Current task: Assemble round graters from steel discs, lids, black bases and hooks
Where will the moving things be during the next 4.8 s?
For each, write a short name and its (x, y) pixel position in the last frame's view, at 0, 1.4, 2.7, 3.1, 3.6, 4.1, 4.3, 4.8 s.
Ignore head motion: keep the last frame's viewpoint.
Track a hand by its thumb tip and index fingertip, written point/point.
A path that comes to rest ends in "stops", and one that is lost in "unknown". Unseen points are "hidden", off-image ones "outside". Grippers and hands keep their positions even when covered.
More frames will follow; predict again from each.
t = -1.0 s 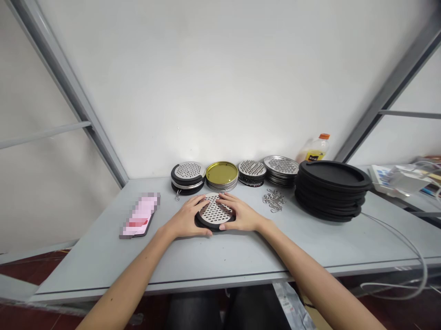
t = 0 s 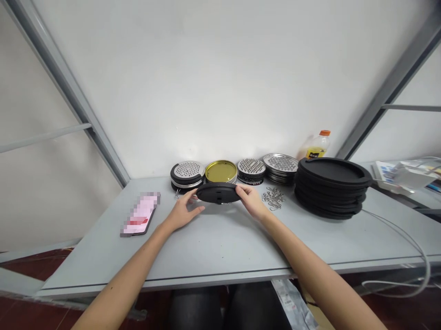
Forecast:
assembled round grater with black base: (218, 192) (218, 197) (215, 199) (216, 198) (217, 198) (189, 162) (187, 157) (189, 166)
left hand: (202, 206)/(200, 188) (205, 208)/(207, 201) (208, 215)/(206, 192) (208, 214)/(210, 196) (207, 213)/(212, 199) (181, 170)/(182, 162) (183, 165)/(186, 157) (187, 178)/(190, 169)
right hand: (234, 187)/(226, 189) (233, 189)/(227, 184) (233, 198)/(223, 194) (234, 196)/(224, 193) (233, 197)/(225, 193) (228, 203)/(223, 197) (227, 206)/(223, 205) (226, 207)/(223, 209)

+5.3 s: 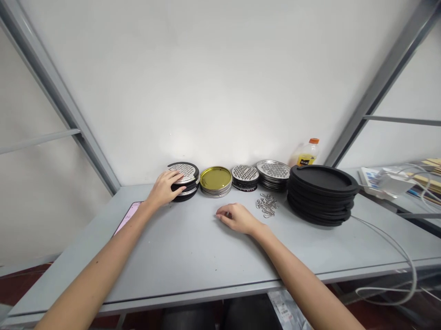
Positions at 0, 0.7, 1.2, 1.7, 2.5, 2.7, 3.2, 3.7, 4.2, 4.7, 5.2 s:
gold metal lid: (216, 178) (216, 178) (216, 178) (216, 178) (214, 178) (214, 178) (214, 174) (212, 199) (211, 213) (212, 222) (213, 220)
left hand: (184, 185)/(184, 175) (207, 226)/(208, 211) (208, 227)/(208, 212) (208, 226)/(208, 212) (207, 226)/(207, 212) (206, 226)/(207, 212) (205, 225)/(206, 211) (198, 209)/(198, 195) (196, 218)/(203, 215) (206, 248)/(208, 211) (207, 243)/(208, 211)
right hand: (220, 216)/(216, 218) (219, 217)/(218, 207) (219, 217)/(218, 207) (219, 217)/(218, 206) (217, 189)/(216, 187) (218, 189)/(218, 191) (222, 179)/(220, 179) (230, 187)/(227, 185) (224, 200)/(222, 202) (237, 183)/(235, 176) (248, 180)/(248, 174)

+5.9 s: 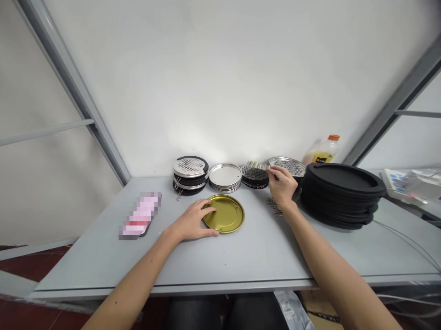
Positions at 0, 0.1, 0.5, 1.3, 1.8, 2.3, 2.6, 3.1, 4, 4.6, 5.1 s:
flat steel grater disc: (256, 167) (256, 167) (255, 167) (255, 167) (263, 158) (255, 158) (252, 167) (257, 155) (224, 202) (220, 204) (223, 208)
right hand: (270, 169)/(266, 169) (271, 168)/(267, 167) (265, 172)/(261, 171) (265, 173)/(260, 170) (277, 164)/(274, 161) (265, 162)/(261, 162) (258, 174)/(254, 174) (267, 163)/(264, 163) (238, 200)/(236, 198) (234, 213)/(236, 209) (239, 198)/(236, 199)

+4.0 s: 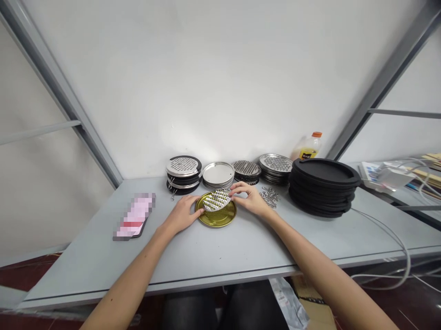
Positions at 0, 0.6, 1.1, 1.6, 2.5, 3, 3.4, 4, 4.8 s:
gold metal lid: (216, 210) (216, 211) (216, 211) (216, 210) (215, 210) (215, 209) (215, 209) (216, 218) (216, 220)
flat steel grater disc: (217, 200) (214, 202) (216, 205) (216, 207) (216, 210) (216, 209) (217, 209) (216, 217) (217, 219)
left hand: (202, 209)/(205, 198) (198, 200)/(202, 200) (202, 207)/(207, 210) (201, 211)/(201, 195) (209, 225)/(207, 196) (210, 225)/(208, 199) (210, 224)/(204, 201) (210, 217)/(204, 206) (209, 216)/(207, 209)
right hand: (231, 198)/(229, 196) (227, 210)/(229, 206) (231, 195)/(229, 197) (231, 198)/(229, 199) (224, 218)/(218, 207) (224, 216)/(220, 202) (224, 214)/(220, 196) (228, 203)/(224, 202) (226, 204)/(222, 203)

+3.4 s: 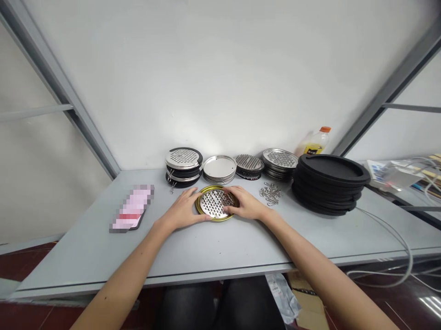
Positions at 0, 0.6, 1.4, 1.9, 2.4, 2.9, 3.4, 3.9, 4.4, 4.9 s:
gold metal lid: (216, 204) (216, 212) (216, 214) (219, 214) (219, 215) (219, 214) (218, 214) (218, 215) (219, 215) (218, 211)
flat steel grater disc: (217, 204) (216, 212) (217, 213) (219, 214) (219, 215) (220, 214) (219, 214) (219, 214) (219, 215) (219, 211)
left hand: (209, 219)/(204, 195) (210, 211)/(204, 200) (208, 210)/(207, 203) (212, 230)/(210, 198) (211, 237)/(209, 200) (211, 238)/(209, 200) (211, 237)/(209, 201) (212, 238)/(209, 201) (211, 237)/(209, 201) (208, 231)/(208, 196)
right hand: (224, 209)/(221, 190) (229, 198)/(225, 197) (227, 199)/(223, 198) (220, 197)/(214, 196) (218, 199)/(213, 197) (218, 201)/(212, 199) (218, 203)/(212, 199) (218, 203)/(211, 200) (218, 203)/(211, 200) (220, 198)/(214, 195)

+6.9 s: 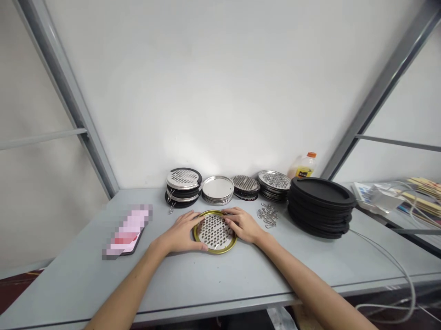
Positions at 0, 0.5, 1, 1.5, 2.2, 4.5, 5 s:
perforated silver steel lid: (274, 180) (274, 180) (274, 180) (274, 180) (274, 178) (224, 191) (225, 191)
right hand: (227, 220)/(219, 218) (234, 209)/(229, 208) (243, 200)/(240, 195) (245, 200)/(243, 194) (265, 182)/(262, 180) (245, 184)/(248, 183) (247, 187)/(251, 185)

